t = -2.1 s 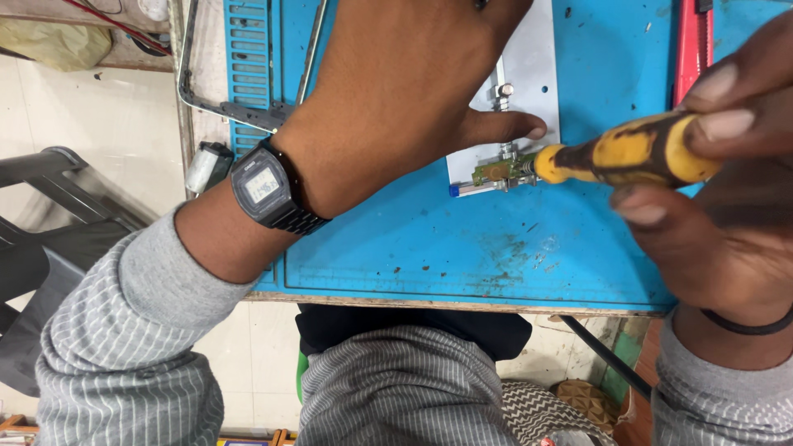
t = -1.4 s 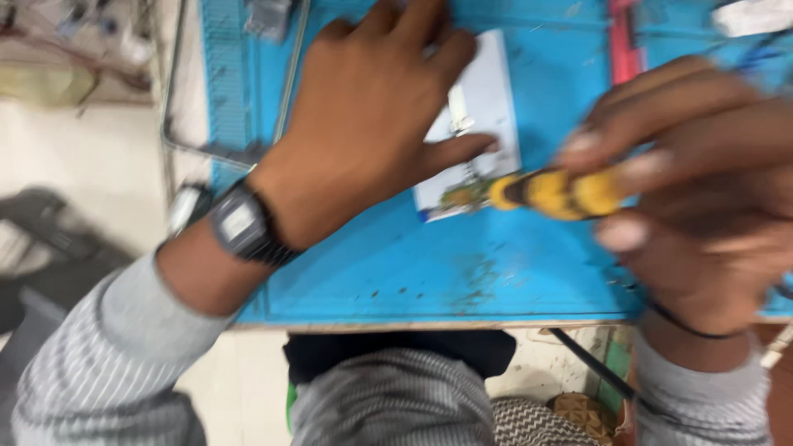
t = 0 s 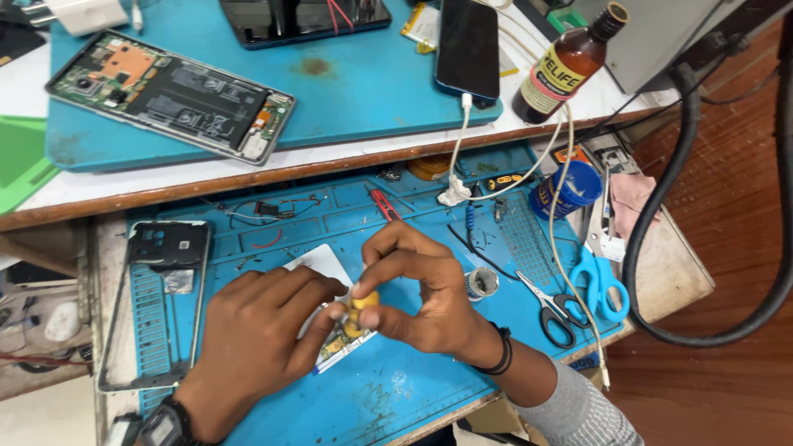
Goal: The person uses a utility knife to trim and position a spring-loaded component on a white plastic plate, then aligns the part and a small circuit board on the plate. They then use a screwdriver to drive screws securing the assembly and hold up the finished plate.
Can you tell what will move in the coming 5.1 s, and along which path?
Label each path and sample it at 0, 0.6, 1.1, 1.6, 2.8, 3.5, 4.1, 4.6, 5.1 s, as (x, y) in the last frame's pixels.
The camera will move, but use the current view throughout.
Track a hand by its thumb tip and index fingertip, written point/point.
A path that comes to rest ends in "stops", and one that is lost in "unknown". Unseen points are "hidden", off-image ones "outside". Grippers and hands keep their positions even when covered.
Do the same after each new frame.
yellow and black screwdriver: (359, 310) (363, 311) (362, 321) (373, 322) (399, 285) (376, 296) (377, 300) (371, 327) outside
left hand: (341, 307)/(331, 298) (373, 363)/(344, 288) (346, 289)/(321, 252) (349, 299)/(320, 251) (346, 301)/(316, 254) (351, 317)/(315, 254) (353, 320)/(316, 255) (350, 316)/(313, 259) (341, 322)/(312, 266)
right hand: (362, 319)/(360, 291) (372, 316)/(368, 290) (373, 328)/(368, 302) (398, 309)/(389, 297) (401, 283)/(420, 258) (377, 303)/(391, 273) (382, 310)/(398, 275) (376, 349)/(379, 339) outside

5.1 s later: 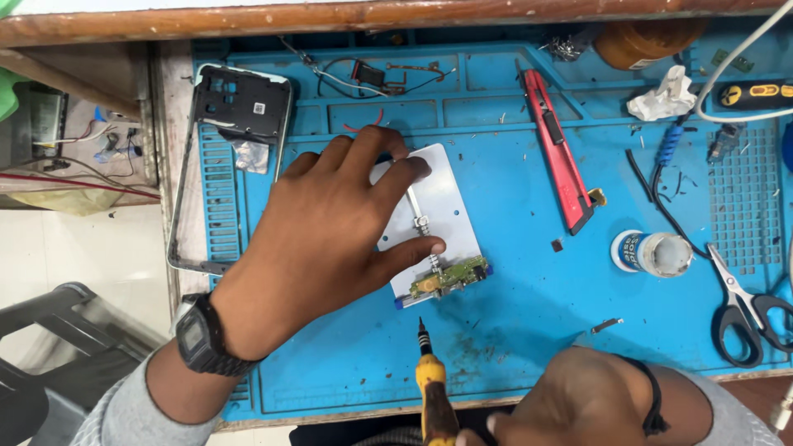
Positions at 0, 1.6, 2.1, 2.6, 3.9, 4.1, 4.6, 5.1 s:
yellow and black screwdriver: (435, 399) (445, 380) (504, 257) (492, 192) (509, 183) (499, 188) (490, 197) (527, 164)
left hand: (435, 249)/(413, 170) (419, 250)/(414, 176) (426, 241)/(420, 164) (439, 226)/(418, 158) (433, 233)/(401, 173) (434, 233)/(400, 168) (432, 235)/(395, 163) (417, 254)/(432, 226)
right hand: (456, 410)/(457, 417) (461, 362)/(460, 366) (507, 284)/(534, 274) (490, 204)/(522, 181) (499, 201)/(533, 153) (486, 204)/(522, 157) (474, 210)/(512, 172) (535, 192)/(554, 157)

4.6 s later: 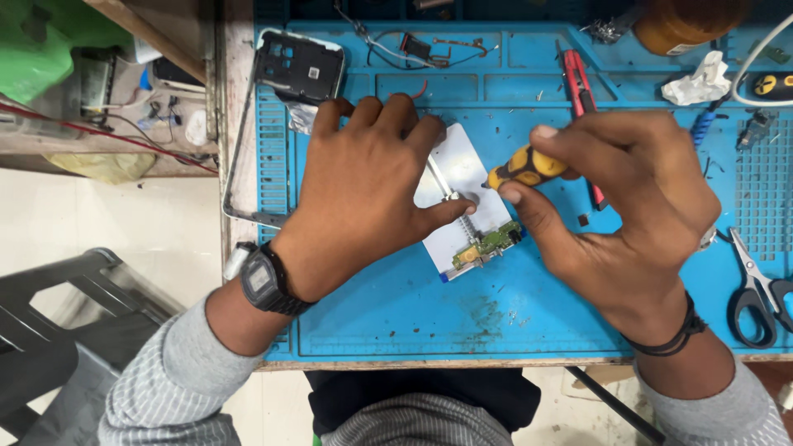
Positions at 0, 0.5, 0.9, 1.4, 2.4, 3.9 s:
yellow and black screwdriver: (525, 166) (562, 137) (545, 139) (556, 129) (619, 101) (542, 104)
white plate with spring clamp and circuit board: (461, 201) (469, 201) (472, 207) (492, 210) (515, 236) (411, 100)
left hand: (461, 208)/(431, 136) (445, 225)/(462, 198) (443, 191)/(450, 196) (467, 213)/(473, 199) (497, 242)/(492, 218) (323, 61)/(457, 46)
right hand: (508, 179)/(549, 141) (567, 166)/(591, 128) (560, 167)/(576, 134) (576, 163)/(596, 129) (642, 139)/(719, 92) (564, 148)/(584, 140)

